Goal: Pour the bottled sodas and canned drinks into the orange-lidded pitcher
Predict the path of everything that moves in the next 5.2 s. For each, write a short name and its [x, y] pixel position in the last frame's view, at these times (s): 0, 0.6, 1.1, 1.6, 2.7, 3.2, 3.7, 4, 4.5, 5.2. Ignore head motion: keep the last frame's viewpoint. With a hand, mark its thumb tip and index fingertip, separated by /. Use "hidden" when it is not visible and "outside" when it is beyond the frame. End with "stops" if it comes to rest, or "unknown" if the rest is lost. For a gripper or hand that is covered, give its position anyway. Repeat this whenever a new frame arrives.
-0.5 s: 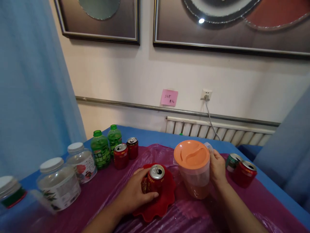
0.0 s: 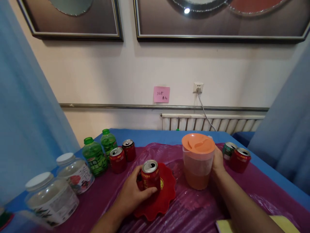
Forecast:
clear pitcher with orange lid: [198, 162] [200, 161] [194, 162] hidden [184, 174] stops
red drink can: [151, 177] [153, 178] [150, 176] [153, 179] [152, 181] stops
left hand: [155, 188]/[151, 168] [155, 189]/[153, 167] [153, 186]/[151, 165] [154, 193]/[154, 168] [154, 197]/[154, 171] [155, 200]/[155, 172] [156, 200]/[155, 172] [156, 200]/[155, 172] [156, 201]/[155, 173] [156, 202]/[155, 175]

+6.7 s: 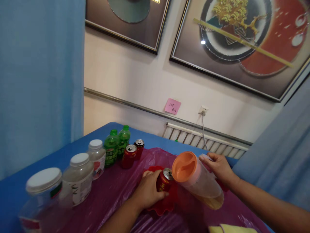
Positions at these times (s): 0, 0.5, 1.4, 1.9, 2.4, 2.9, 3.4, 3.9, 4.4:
clear pitcher with orange lid: [198, 180] [198, 180] [197, 180] [194, 175] [198, 178] [201, 179] [207, 176] stops
red drink can: [165, 181] [165, 181] [164, 182] [165, 179] [166, 178] [168, 178] [171, 179] [181, 185] [253, 206]
left hand: [167, 197]/[167, 174] [167, 198]/[167, 175] [167, 197]/[167, 176] [166, 193]/[165, 171] [165, 189]/[165, 168] [165, 189]/[165, 169] [168, 190]/[168, 170] [169, 200]/[171, 171] [170, 178]/[168, 170]
right hand: [199, 157]/[212, 166] [199, 157]/[211, 166] [199, 157]/[210, 165] [207, 156]/[213, 168] [221, 172]/[220, 184] [226, 178]/[218, 181] [185, 210]/[191, 189] [171, 200]/[181, 175] [244, 210]/[254, 202]

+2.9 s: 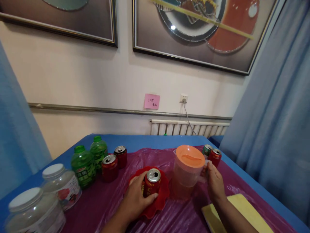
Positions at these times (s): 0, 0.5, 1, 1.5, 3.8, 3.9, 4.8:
red drink can: [152, 183] [153, 184] [160, 189] [230, 186] [224, 170] stops
red drink can: [110, 168] [110, 168] [110, 168] [110, 168] [125, 168] [133, 172] [158, 180]
left hand: [153, 194]/[151, 172] [155, 195]/[153, 173] [157, 204]/[156, 173] [154, 182]/[153, 173] [135, 170]/[119, 161] [141, 175]/[129, 162] [154, 192]/[153, 170]
right hand: [209, 163]/[203, 167] [175, 209]/[177, 187] [157, 205]/[165, 176] [227, 187]/[236, 176] unknown

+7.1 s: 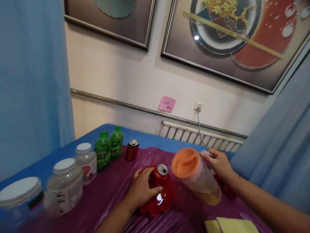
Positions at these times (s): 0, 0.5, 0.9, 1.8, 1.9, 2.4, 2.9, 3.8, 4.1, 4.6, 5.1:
left hand: [159, 189]/[158, 170] [160, 193]/[159, 172] [161, 194]/[159, 174] [162, 197]/[160, 176] stops
right hand: [200, 154]/[209, 162] [196, 154]/[206, 161] stops

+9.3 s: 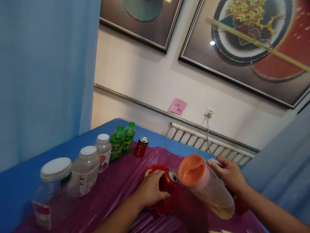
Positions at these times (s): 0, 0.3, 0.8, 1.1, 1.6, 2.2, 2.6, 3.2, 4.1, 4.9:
clear pitcher with orange lid: [206, 186] [206, 186] [206, 186] [207, 187] [207, 187] [207, 187] [207, 188] [207, 188] [206, 189] [200, 176]
left hand: [169, 199]/[169, 177] [169, 199]/[169, 177] [169, 199]/[169, 177] [169, 199]/[169, 177] [169, 200]/[169, 177] [169, 200]/[169, 178] [169, 200]/[169, 178] [168, 200]/[169, 178] [169, 201]/[169, 179] [167, 189]/[168, 168]
right hand: [207, 161]/[215, 171] [207, 162]/[215, 171] [207, 162]/[216, 171] [207, 162]/[216, 172] [207, 162]/[216, 172] [207, 163]/[216, 172] [207, 163]/[216, 173] [207, 164]/[215, 173] [206, 165]/[216, 174] [222, 165]/[223, 178]

